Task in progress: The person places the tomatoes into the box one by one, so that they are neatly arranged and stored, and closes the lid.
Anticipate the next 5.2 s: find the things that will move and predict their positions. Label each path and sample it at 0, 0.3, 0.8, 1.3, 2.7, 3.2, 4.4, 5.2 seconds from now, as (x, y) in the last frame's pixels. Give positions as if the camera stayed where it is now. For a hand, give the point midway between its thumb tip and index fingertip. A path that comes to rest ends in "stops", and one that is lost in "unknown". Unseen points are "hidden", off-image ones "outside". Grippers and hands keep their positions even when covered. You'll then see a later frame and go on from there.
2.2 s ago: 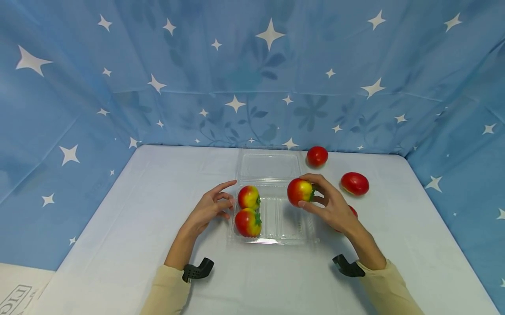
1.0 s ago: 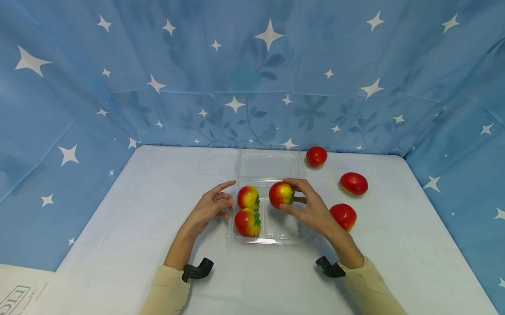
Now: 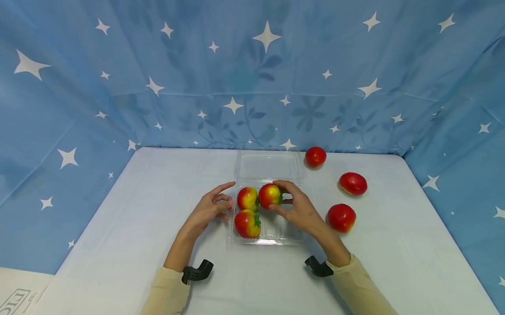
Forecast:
right hand: (275, 195) (275, 196) (275, 198) (275, 199) (299, 191) (308, 192) (325, 197) (335, 204)

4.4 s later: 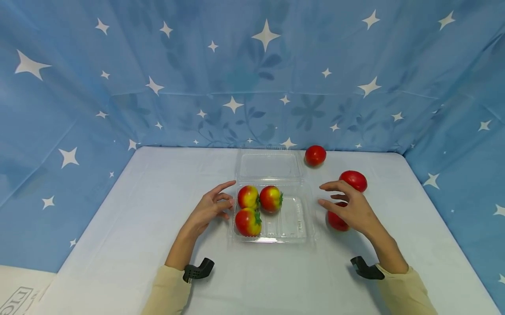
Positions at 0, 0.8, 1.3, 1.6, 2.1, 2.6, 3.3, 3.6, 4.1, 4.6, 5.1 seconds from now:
red and yellow tomato: (340, 217) (340, 217) (340, 217) (341, 216) (340, 214) (337, 207) (334, 200) (336, 196) (326, 195) (323, 191) (315, 190)
right hand: (325, 196) (335, 202) (338, 211) (340, 213) (342, 214) (340, 205) (336, 196) (338, 192) (326, 193) (323, 191) (318, 189)

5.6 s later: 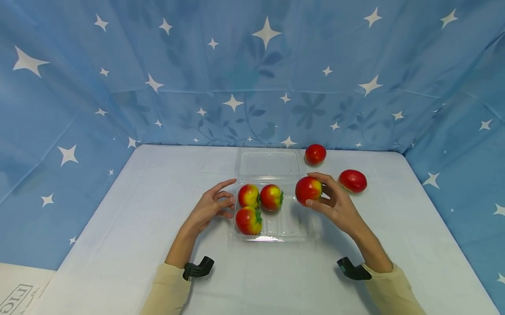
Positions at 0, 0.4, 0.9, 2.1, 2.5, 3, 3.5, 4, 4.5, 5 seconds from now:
red and yellow tomato: (309, 191) (299, 197) (291, 202) (278, 216) (276, 218) (274, 219) stops
right hand: (311, 190) (303, 196) (297, 201) (284, 216) (281, 217) (279, 220) (277, 222) (277, 222) (278, 220) (290, 208)

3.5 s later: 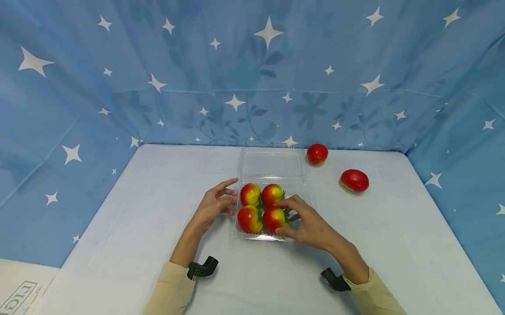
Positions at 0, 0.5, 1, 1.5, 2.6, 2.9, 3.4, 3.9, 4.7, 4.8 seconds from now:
right hand: (278, 221) (279, 221) (279, 219) (291, 208) (314, 191) (322, 188) (338, 182) (347, 179) (359, 177) (360, 177)

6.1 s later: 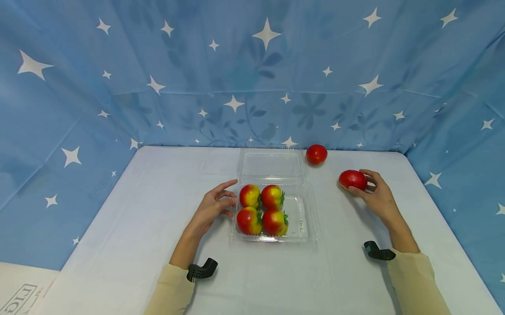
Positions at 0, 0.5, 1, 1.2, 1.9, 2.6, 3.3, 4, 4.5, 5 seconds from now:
red and yellow tomato: (353, 181) (349, 181) (343, 182) (340, 182) (332, 182) (323, 184) (312, 185) (305, 188) (301, 190) (298, 193)
right hand: (360, 179) (356, 179) (350, 180) (348, 180) (339, 179) (327, 181) (315, 184) (309, 187) (305, 189) (302, 194)

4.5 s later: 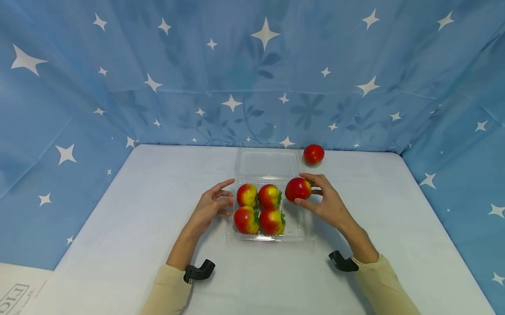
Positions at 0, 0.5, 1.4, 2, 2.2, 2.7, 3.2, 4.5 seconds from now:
red and yellow tomato: (298, 190) (296, 192) (292, 196) (291, 197) (292, 197) (292, 199) (291, 205) (291, 205)
right hand: (302, 189) (299, 193) (295, 198) (296, 198) (297, 196) (304, 189) (314, 176) (319, 163)

